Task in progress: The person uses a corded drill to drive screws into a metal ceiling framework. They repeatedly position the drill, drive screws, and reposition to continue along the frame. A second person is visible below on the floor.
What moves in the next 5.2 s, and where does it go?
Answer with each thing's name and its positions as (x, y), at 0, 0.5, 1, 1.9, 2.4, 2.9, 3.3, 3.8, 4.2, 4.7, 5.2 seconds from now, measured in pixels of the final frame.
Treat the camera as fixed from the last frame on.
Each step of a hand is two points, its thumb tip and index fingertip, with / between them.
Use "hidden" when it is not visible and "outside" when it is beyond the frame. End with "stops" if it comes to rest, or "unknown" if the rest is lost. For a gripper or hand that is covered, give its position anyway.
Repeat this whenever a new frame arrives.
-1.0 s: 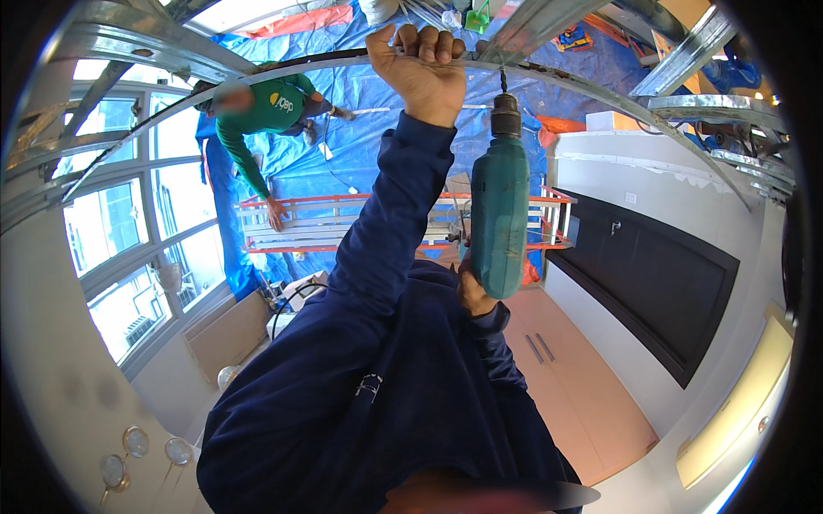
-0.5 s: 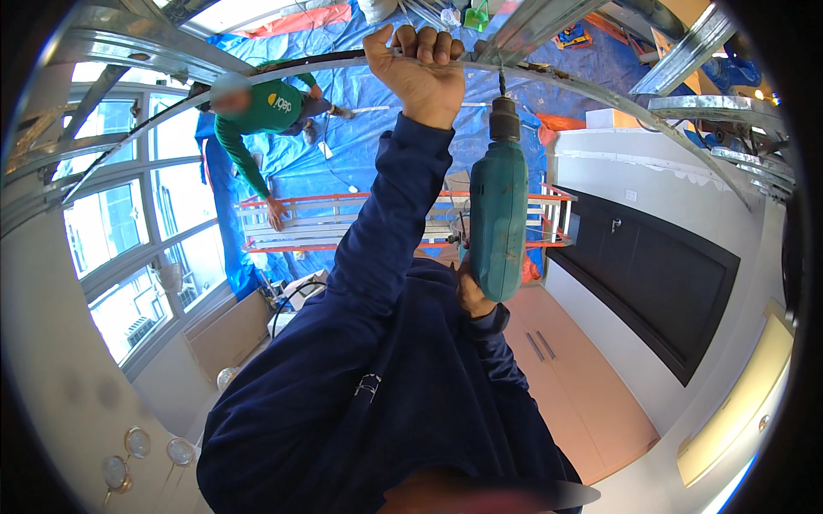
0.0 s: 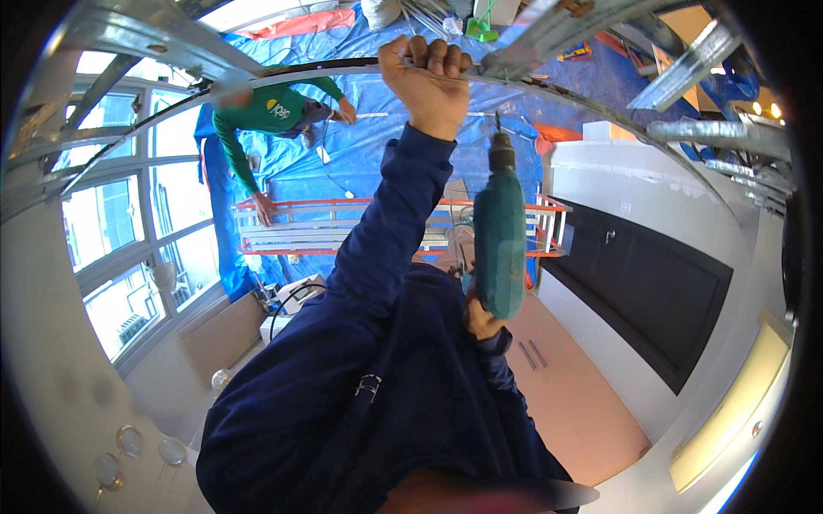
teal corded drill: (499, 234) (493, 236) (360, 211) (339, 193) (321, 210) (307, 212) (307, 210) (308, 210) (301, 212) (292, 212) (318, 208)
left hand: (397, 37)/(417, 63) (409, 35)/(424, 54) (392, 45)/(410, 41) (175, 79)/(191, 89) (186, 72)/(196, 90) (186, 73)/(196, 94) (187, 72)/(196, 94) (189, 72)/(198, 93) (184, 80)/(196, 90) (189, 73)/(197, 94) (189, 74)/(199, 93)
right hand: (475, 286)/(482, 265) (455, 304)/(468, 273) (365, 295)/(386, 238) (343, 266)/(374, 195) (311, 271)/(339, 227) (298, 268)/(327, 230) (301, 269)/(322, 230) (299, 270)/(323, 231) (288, 270)/(324, 232) (287, 258)/(312, 228) (296, 261)/(308, 241)

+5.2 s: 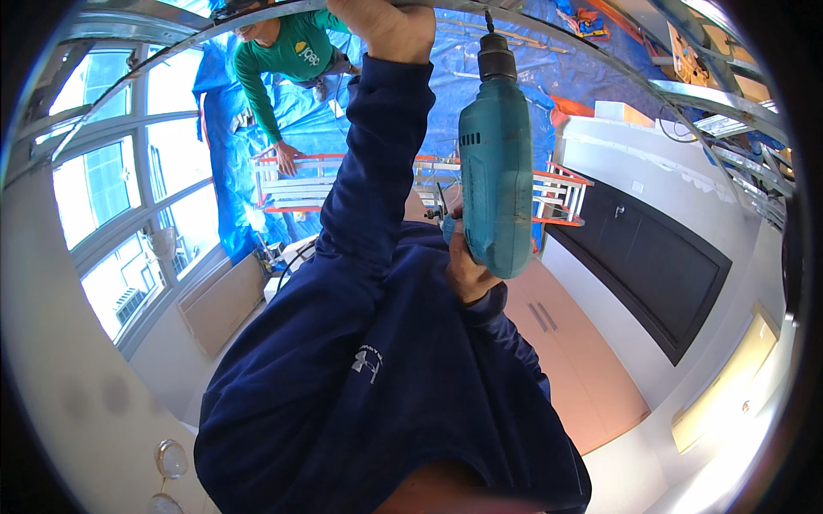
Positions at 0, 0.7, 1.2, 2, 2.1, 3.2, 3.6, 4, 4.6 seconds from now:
teal corded drill: (496, 167) (483, 189) (540, 232) (388, 163) (370, 160) (567, 209) (386, 201) (262, 191) (254, 174)
left hand: outside outside/(352, 15) outside/(365, 27) outside/(392, 10) outside/(395, 6) outside outside outside outside/(418, 12)
right hand: (460, 222)/(480, 201) (454, 238)/(504, 210) (488, 289)/(506, 262) (416, 263)/(440, 206) (403, 265)/(443, 190) (564, 280)/(579, 245) (377, 287)/(439, 221) (287, 276)/(293, 205) (271, 236)/(274, 189)

